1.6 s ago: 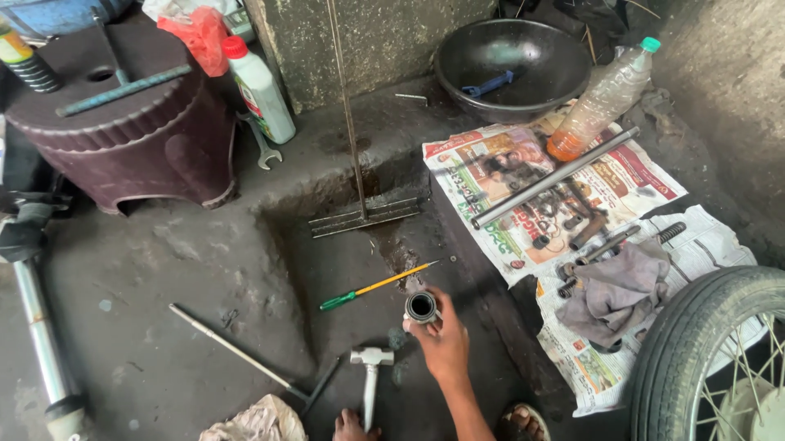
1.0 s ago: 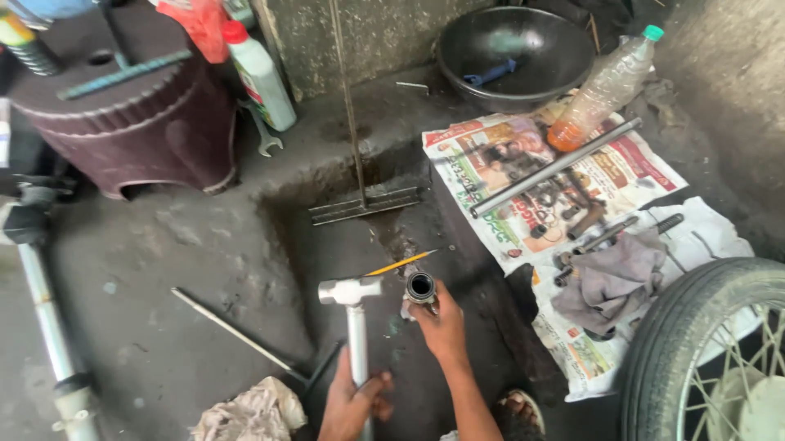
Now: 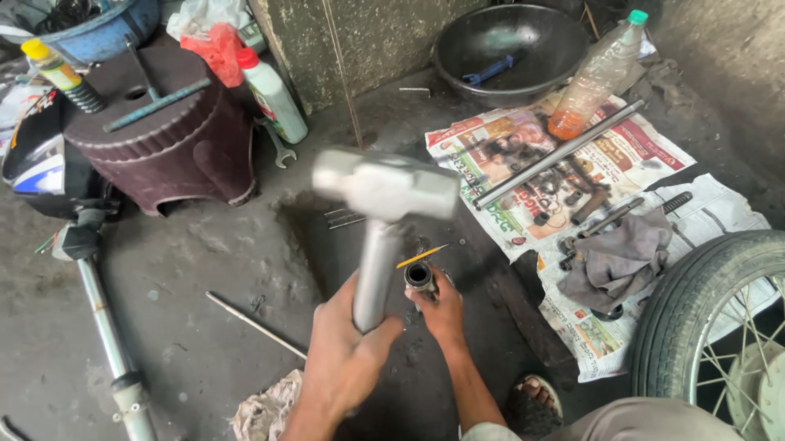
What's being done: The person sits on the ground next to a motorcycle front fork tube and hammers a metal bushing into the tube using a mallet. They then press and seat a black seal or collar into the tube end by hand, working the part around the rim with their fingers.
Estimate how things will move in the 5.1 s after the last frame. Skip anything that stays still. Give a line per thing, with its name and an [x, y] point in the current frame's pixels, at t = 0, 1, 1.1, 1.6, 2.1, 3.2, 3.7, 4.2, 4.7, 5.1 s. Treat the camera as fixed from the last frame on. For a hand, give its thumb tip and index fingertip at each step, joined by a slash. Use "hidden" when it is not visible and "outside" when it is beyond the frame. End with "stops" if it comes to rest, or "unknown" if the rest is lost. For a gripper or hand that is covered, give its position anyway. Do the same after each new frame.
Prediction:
silver metal hammer: [380, 235] [398, 300] [387, 303] [391, 277] [399, 293] [402, 288] [415, 291] [413, 306] [399, 297] [388, 280]
open-ended fork outer tube: [418, 278] [428, 290] [430, 287] [428, 282] [427, 281] [424, 285] [432, 290] [434, 293] [424, 278] [424, 282]
left hand: [397, 327]/[385, 303] [398, 357]/[394, 353] [391, 357]/[387, 356] [396, 308]/[374, 320] [392, 308]/[404, 347] [398, 300]/[404, 341] [408, 305]/[413, 347] [407, 326]/[407, 369] [391, 313]/[399, 359] [380, 299]/[401, 335]
right hand: [408, 292]/[423, 268] [414, 296]/[426, 275] [419, 295]/[427, 275] [416, 293]/[432, 267] [417, 294]/[433, 263] [416, 296]/[431, 274] [427, 298]/[436, 276] [428, 300]/[435, 278] [413, 293]/[431, 270] [413, 294]/[429, 272]

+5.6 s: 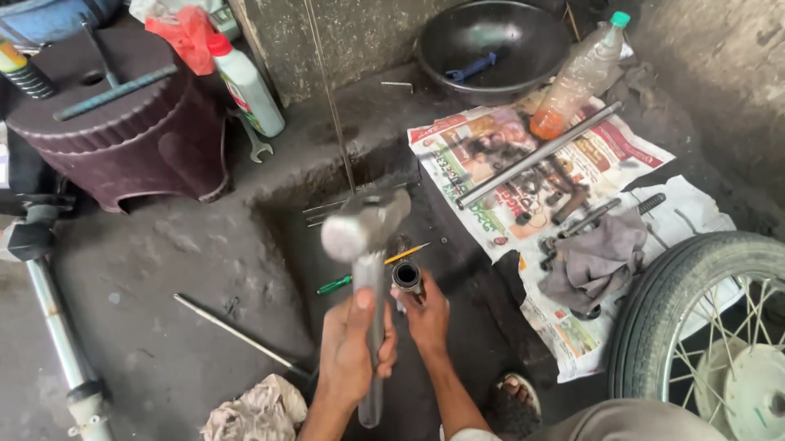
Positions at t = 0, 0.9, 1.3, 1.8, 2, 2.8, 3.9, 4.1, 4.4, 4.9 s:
silver metal hammer: [367, 267] [371, 299] [384, 291] [388, 296] [392, 289] [382, 257] [396, 265] [389, 243] [384, 284] [375, 265]
open-ended fork outer tube: [406, 278] [407, 283] [409, 289] [410, 292] [411, 288] [407, 277] [420, 271] [411, 278] [410, 281] [407, 275]
left hand: [361, 301]/[385, 338] [387, 331]/[364, 334] [375, 339]/[360, 304] [375, 332]/[371, 294] [379, 330]/[372, 296] [375, 310]/[361, 276] [376, 324]/[361, 276] [387, 289]/[371, 260] [372, 333]/[357, 296] [374, 306]/[352, 272]

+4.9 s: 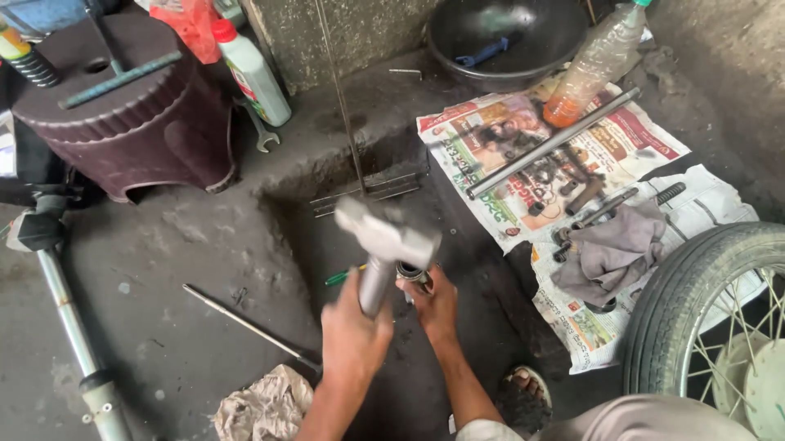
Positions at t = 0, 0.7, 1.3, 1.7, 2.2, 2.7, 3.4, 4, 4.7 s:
silver metal hammer: [380, 265] [387, 299] [350, 363] [352, 331] [392, 300] [383, 297] [392, 281] [392, 285] [393, 291]
open-ended fork outer tube: [412, 273] [415, 297] [415, 276] [412, 280] [416, 290] [415, 278] [412, 293] [414, 291] [420, 280]
left hand: [379, 306]/[357, 271] [374, 343]/[367, 318] [363, 409]/[345, 390] [371, 366]/[361, 358] [388, 313]/[395, 355] [385, 313]/[388, 354] [390, 296]/[388, 339] [389, 298]/[388, 339] [389, 302]/[391, 345]
right hand: [398, 280]/[413, 261] [403, 293]/[415, 274] [406, 287]/[413, 256] [402, 290]/[416, 258] [406, 292]/[417, 256] [403, 292]/[417, 258] [400, 296]/[415, 266] [399, 297]/[413, 272] [410, 287]/[421, 261]

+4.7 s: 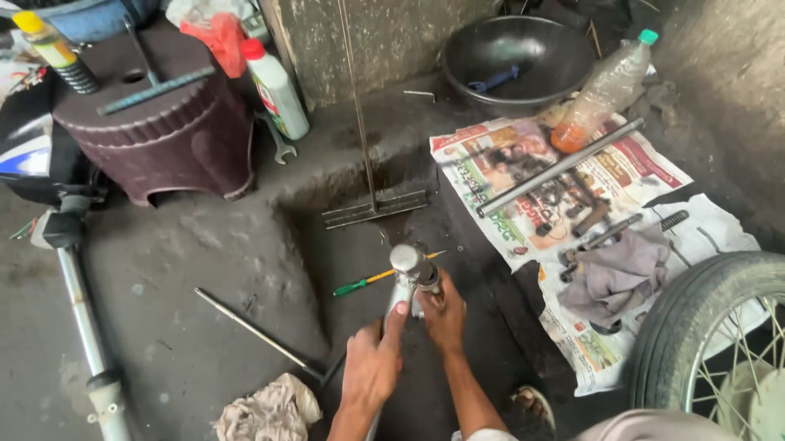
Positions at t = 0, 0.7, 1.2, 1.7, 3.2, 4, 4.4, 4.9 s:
silver metal hammer: [404, 289] [424, 298] [405, 281] [394, 253] [405, 278] [413, 261] [385, 283] [379, 244]
open-ended fork outer tube: [427, 281] [414, 285] [428, 287] [417, 282] [425, 277] [401, 259] [410, 283] [414, 284]
left hand: [400, 299]/[398, 342] [420, 311]/[408, 335] [401, 284]/[395, 317] [405, 276]/[398, 306] [405, 299]/[392, 329] [412, 308]/[404, 313] [393, 295]/[384, 313] [392, 266]/[393, 293]
right hand: [417, 287]/[429, 262] [416, 298]/[429, 282] [411, 293]/[425, 272] [405, 296]/[423, 267] [413, 288]/[422, 264] [413, 288]/[417, 279] [398, 296]/[414, 267] [402, 293]/[418, 269]

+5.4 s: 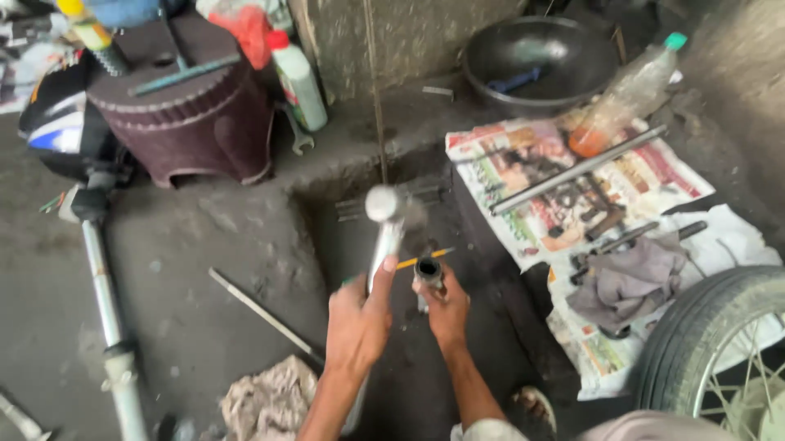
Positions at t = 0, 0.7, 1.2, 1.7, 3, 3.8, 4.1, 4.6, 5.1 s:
silver metal hammer: [389, 239] [381, 185] [392, 254] [392, 259] [396, 257] [407, 241] [406, 281] [393, 233] [403, 254]
open-ended fork outer tube: [427, 272] [422, 256] [424, 257] [420, 264] [426, 260] [430, 251] [431, 263] [422, 257] [423, 262]
left hand: [388, 253]/[389, 296] [390, 218]/[395, 257] [395, 274]/[393, 313] [395, 280]/[393, 322] [403, 283]/[407, 307] [419, 270]/[414, 278] [410, 298]/[392, 315] [406, 262]/[393, 272] [408, 271]/[392, 281]

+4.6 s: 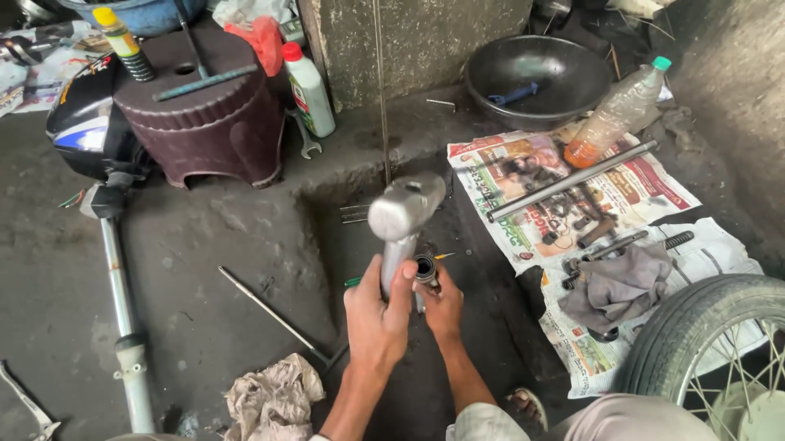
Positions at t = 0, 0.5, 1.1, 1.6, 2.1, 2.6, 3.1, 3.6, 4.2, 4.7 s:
silver metal hammer: [399, 240] [407, 264] [412, 267] [408, 237] [397, 232] [397, 272] [402, 283] [400, 251] [399, 232] [395, 215]
left hand: [410, 266]/[398, 277] [412, 279]/[396, 289] [411, 282]/[402, 300] [410, 260]/[412, 293] [397, 256]/[404, 290] [397, 279]/[389, 298] [400, 293]/[393, 303] [412, 270]/[403, 285] [409, 254]/[398, 271] [403, 243]/[399, 268]

